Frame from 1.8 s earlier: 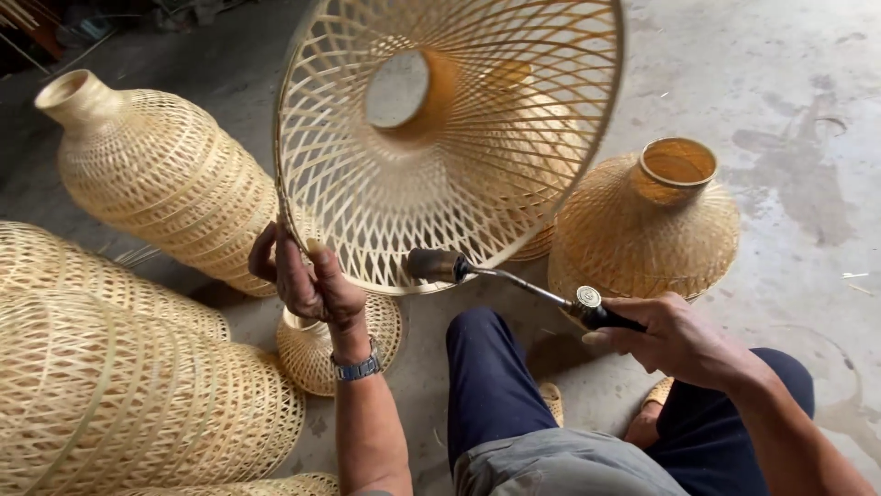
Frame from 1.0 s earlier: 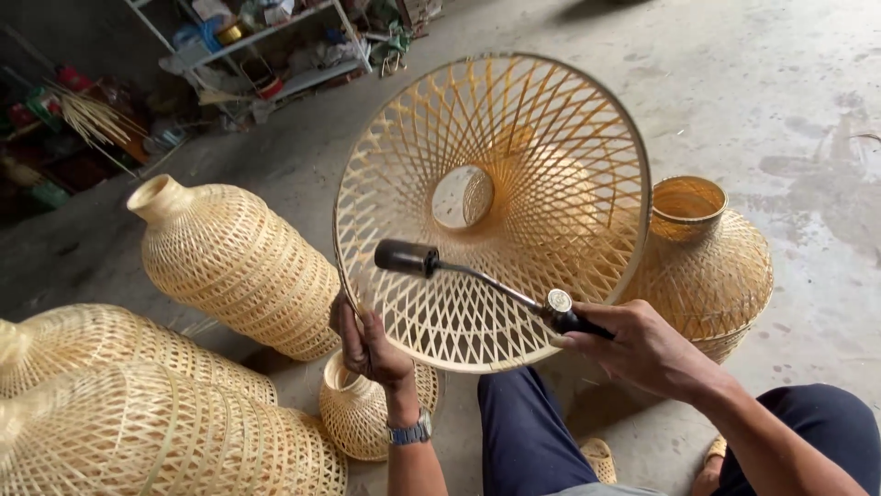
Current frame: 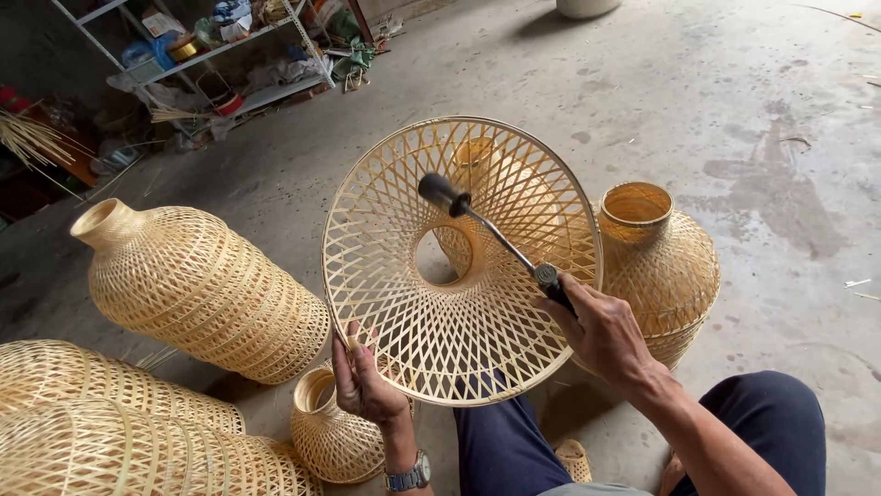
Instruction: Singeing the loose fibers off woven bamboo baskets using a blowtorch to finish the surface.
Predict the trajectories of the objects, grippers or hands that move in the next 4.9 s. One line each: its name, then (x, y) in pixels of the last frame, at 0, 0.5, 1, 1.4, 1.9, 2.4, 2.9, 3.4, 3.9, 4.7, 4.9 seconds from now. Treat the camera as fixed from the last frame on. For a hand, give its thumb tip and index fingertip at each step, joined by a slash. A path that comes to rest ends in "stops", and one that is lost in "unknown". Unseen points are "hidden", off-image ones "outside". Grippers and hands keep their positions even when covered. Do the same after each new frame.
flared woven bamboo basket: (460, 259) (453, 270) (443, 260) (433, 259) (436, 261) (437, 261) (438, 256) (438, 259) (450, 263) stops
gas blowtorch with black handle: (507, 244) (509, 222) (515, 251) (509, 272) (488, 296) (497, 285) (499, 299) (523, 277) (507, 282) (535, 262) (522, 287)
right hand: (543, 310)/(549, 284) (547, 291)/(555, 276) (546, 306)/(557, 295) (540, 319)/(559, 312) (522, 326)/(540, 322) (531, 322)/(554, 320) (538, 331)/(548, 322) (561, 321)/(580, 313) (543, 319)/(550, 312) (578, 299)/(589, 292) (574, 317)/(581, 309)

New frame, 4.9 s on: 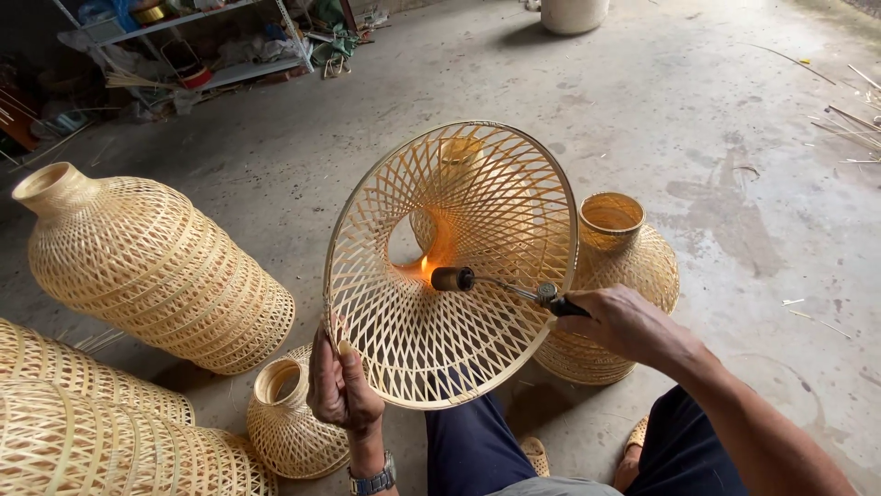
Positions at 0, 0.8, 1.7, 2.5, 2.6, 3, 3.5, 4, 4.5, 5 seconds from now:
flared woven bamboo basket: (446, 260) (451, 265) (435, 248) (442, 221) (444, 218) (469, 239) (474, 264) (479, 275) (456, 265) (464, 261)
gas blowtorch with black handle: (512, 288) (557, 259) (586, 299) (528, 326) (525, 298) (484, 285) (542, 241) (513, 250) (599, 289) (533, 272)
left hand: (344, 352)/(326, 332) (366, 343)/(349, 325) (345, 325)/(330, 307) (343, 309)/(323, 294) (346, 306)/(327, 290) (366, 314)/(350, 296) (373, 324)/(362, 308) (379, 331)/(369, 313) (366, 330)/(354, 311) (375, 330)/(360, 311)
right hand: (562, 320)/(568, 312) (587, 314)/(596, 305) (629, 345)/(643, 343) (574, 359)/(572, 339) (564, 353)/(566, 343) (538, 337)/(537, 328) (570, 306)/(568, 293) (556, 306)/(555, 285) (625, 351)/(638, 335) (570, 327)/(575, 315)

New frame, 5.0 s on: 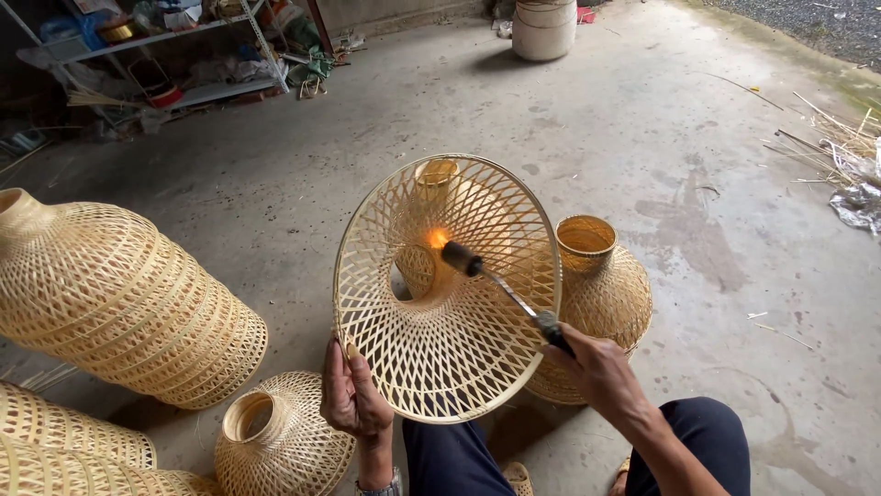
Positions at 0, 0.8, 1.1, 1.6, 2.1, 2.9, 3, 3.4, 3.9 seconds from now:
flared woven bamboo basket: (443, 287) (441, 291) (454, 288) (411, 279) (424, 289) (431, 288) (442, 294) (441, 319) (384, 300)
gas blowtorch with black handle: (512, 295) (521, 283) (465, 315) (504, 361) (463, 285) (630, 210) (631, 204) (628, 216) (587, 252)
left hand: (353, 361)/(337, 341) (349, 362)/(335, 345) (352, 357)/(336, 338) (318, 354)/(303, 335) (327, 360)/(310, 341) (298, 365)/(282, 348) (298, 366)/(284, 346) (299, 402)/(259, 362) (310, 369)/(317, 354)
right hand: (550, 350)/(555, 337) (553, 344)/(554, 339) (520, 352)/(518, 340) (550, 397)/(563, 392) (509, 333)/(515, 316) (610, 304)/(628, 304) (608, 296)/(625, 299) (610, 302)/(614, 311) (601, 327)/(606, 336)

